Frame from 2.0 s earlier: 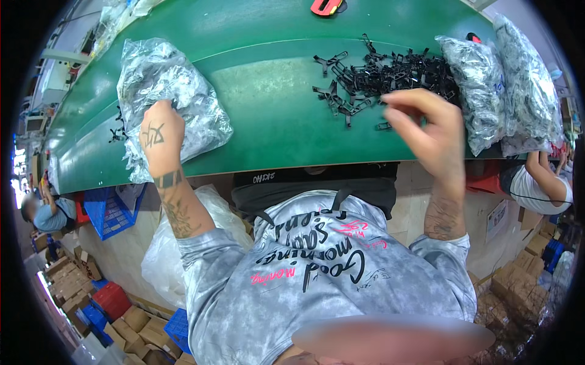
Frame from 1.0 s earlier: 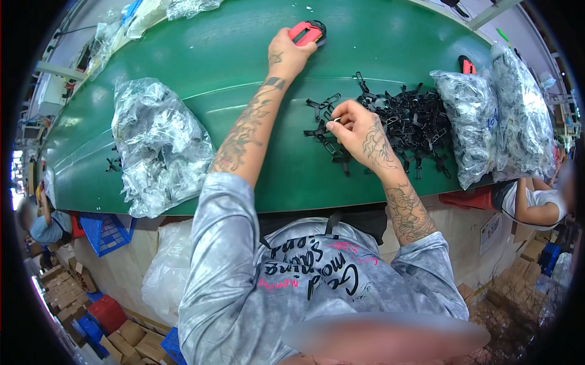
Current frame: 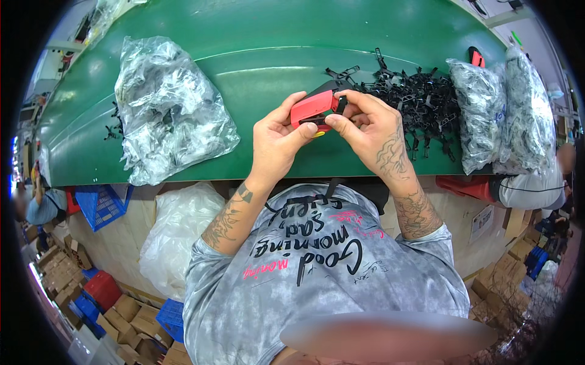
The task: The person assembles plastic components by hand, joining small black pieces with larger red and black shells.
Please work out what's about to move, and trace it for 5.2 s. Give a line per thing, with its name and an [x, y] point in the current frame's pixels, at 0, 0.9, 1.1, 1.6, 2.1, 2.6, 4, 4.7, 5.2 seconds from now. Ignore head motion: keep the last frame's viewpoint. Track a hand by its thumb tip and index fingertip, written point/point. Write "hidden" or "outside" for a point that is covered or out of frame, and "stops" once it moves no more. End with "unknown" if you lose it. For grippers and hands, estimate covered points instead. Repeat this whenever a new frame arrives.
red and black plastic shell: [316, 109] [329, 105] [331, 106] [328, 111] [268, 90] [217, 25] stops
small black plastic clip: [325, 112] [333, 113] [332, 113] [329, 112] [270, 90] hidden hidden hidden hidden
small clear plastic bag: hidden hidden hidden hidden hidden hidden hidden [242, 120] [301, 116]
left hand: [313, 127]/[304, 94] [321, 120]/[312, 90] [319, 117]/[313, 91] [310, 119]/[312, 99] [280, 105]/[258, 87] [160, 126]/[160, 121] [125, 104]/[112, 99] [241, 108]/[237, 107] [286, 93]/[298, 96]
right hand: [334, 117]/[338, 95] [331, 115]/[347, 79] [327, 114]/[352, 76] [346, 110]/[347, 80] [379, 96]/[372, 82] [376, 123]/[374, 117] [303, 152]/[300, 143] [312, 153]/[310, 114] [324, 147]/[323, 144]

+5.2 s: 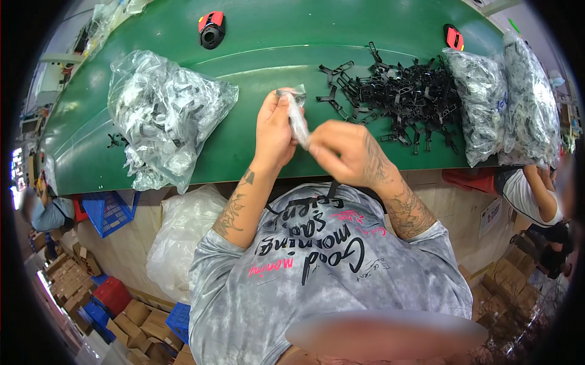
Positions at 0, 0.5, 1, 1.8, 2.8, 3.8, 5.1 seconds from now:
small clear plastic bag: [295, 115] [319, 124] [338, 113] [360, 82] [355, 108] [322, 139] [367, 127]
left hand: [280, 93]/[292, 95] [302, 101]/[312, 110] [306, 105]/[312, 96] [297, 112]/[298, 111] [167, 126]/[159, 123] [120, 119]/[120, 109] [305, 85]/[312, 97]
right hand: [319, 144]/[318, 142] [338, 113]/[336, 120] [349, 114]/[358, 127] [397, 77]/[409, 95] [350, 102]/[353, 90] [311, 145]/[313, 132] [351, 94]/[349, 109]

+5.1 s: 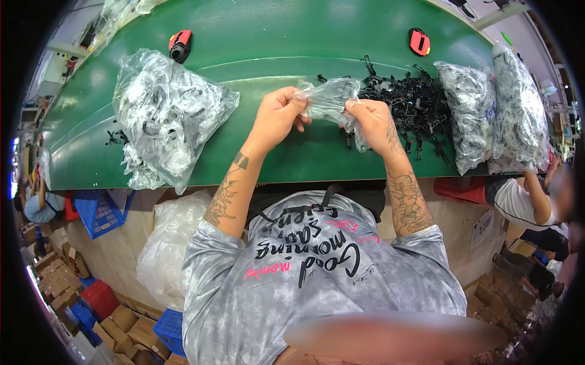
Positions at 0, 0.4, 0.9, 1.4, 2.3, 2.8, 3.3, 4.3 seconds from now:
small clear plastic bag: [360, 135] hidden hidden hidden [345, 155] [387, 114] [408, 96] [294, 137]
small clear plastic bag: [327, 100] [371, 90] [410, 75] [406, 72] [297, 120] [363, 70] [382, 63] [284, 114]
left hand: [303, 94]/[309, 105] [295, 109]/[298, 120] [264, 131]/[264, 118] [238, 118]/[241, 105] [267, 93]/[267, 77] [290, 107]/[292, 111] [290, 114]/[292, 117] [290, 107]/[323, 106]
right hand: [346, 103]/[344, 118] [400, 84]/[405, 92] [421, 70]/[425, 78] [415, 65]/[419, 71] [319, 119]/[320, 126] [389, 77]/[393, 80] [395, 58]/[404, 62] [302, 140]/[291, 124]

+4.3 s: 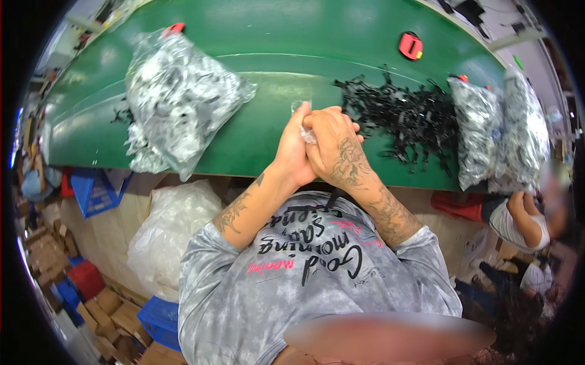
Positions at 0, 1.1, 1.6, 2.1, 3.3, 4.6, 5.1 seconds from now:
red and black plastic shell: [410, 46] [410, 46] [410, 46] [410, 46] [410, 46] [337, 116] [336, 115]
small black plastic clip: hidden hidden hidden hidden [383, 137] [349, 129] [341, 124]
small clear plastic bag: [309, 135] [269, 125] [295, 166] [304, 150] [308, 108] [302, 162] [306, 166]
small clear plastic bag: [302, 111] [292, 128] [328, 125] [312, 123] [310, 86] hidden hidden
left hand: [308, 106]/[340, 109] [269, 114]/[268, 112] [308, 115]/[312, 105] [319, 116]/[323, 100] [309, 71]/[312, 66] [318, 135]/[318, 121] [325, 138]/[323, 117]
right hand: [317, 140]/[309, 122] [304, 121]/[302, 121] [339, 117]/[336, 124] [326, 139]/[329, 128] [395, 129]/[382, 123] [353, 134]/[350, 128] [352, 125]/[357, 124]

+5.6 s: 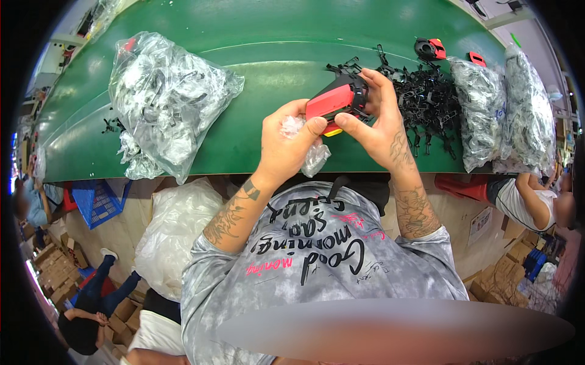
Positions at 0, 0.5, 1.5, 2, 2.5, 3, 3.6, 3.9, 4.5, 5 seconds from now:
red and black plastic shell: [336, 103] [338, 104] [269, 36] [243, 11] stops
small clear plastic bag: [313, 155] [309, 153] hidden hidden [293, 166] [291, 147] [285, 155] [296, 154] stops
small clear plastic bag: hidden hidden hidden hidden [310, 112] [316, 115] [323, 102] [316, 104] [320, 126] [326, 114]
left hand: [325, 118]/[320, 105] [319, 112]/[321, 101] [272, 59]/[263, 49] [162, 99]/[155, 98] [299, 119]/[299, 107] [296, 98]/[298, 104] [309, 108]/[293, 86] [326, 113]/[309, 90] [321, 102]/[298, 96] [314, 111]/[301, 112]
right hand: [338, 115]/[357, 83] [352, 114]/[362, 76] [345, 104]/[343, 93] [361, 99]/[360, 95] [327, 122]/[325, 104] [351, 100]/[342, 104] [342, 99]/[336, 108] [323, 129]/[326, 118] [327, 118]/[326, 111] [341, 103]/[350, 106]

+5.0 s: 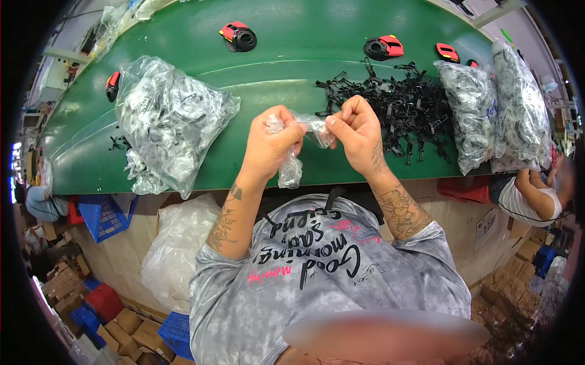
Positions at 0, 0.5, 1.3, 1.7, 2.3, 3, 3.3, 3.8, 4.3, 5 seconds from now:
red and black plastic shell: [384, 47] [384, 47] [384, 47] [384, 47] [373, 42] [322, 90] [326, 122] [321, 111] [328, 111] [337, 123]
small black plastic clip: hidden hidden hidden hidden [379, 119] [372, 90] [354, 79] [329, 116] [331, 119] [330, 131]
small clear plastic bag: [289, 170] [280, 169] [284, 176] [284, 150] [298, 154] [315, 159] [296, 178] [304, 175] [315, 176] [313, 171]
small clear plastic bag: [315, 129] [306, 138] [331, 116] [318, 113] [325, 136] [334, 164] [318, 182] [326, 179] [336, 178] [317, 182]
left hand: [305, 126]/[292, 128] [289, 129]/[280, 107] [316, 132]/[309, 132] [283, 110]/[277, 123] [375, 50]/[359, 28] [307, 84]/[322, 89] [318, 128]/[317, 99] [314, 129]/[307, 94] [315, 123]/[307, 94] [330, 150]/[317, 105]
right hand: [329, 117]/[338, 120] [326, 134]/[314, 130] [335, 122]/[317, 112] [350, 115]/[334, 112] [383, 129]/[383, 122] [372, 93]/[371, 87] [352, 81]/[354, 77] [339, 117]/[341, 118] [334, 118]/[355, 81] [339, 110]/[340, 105]

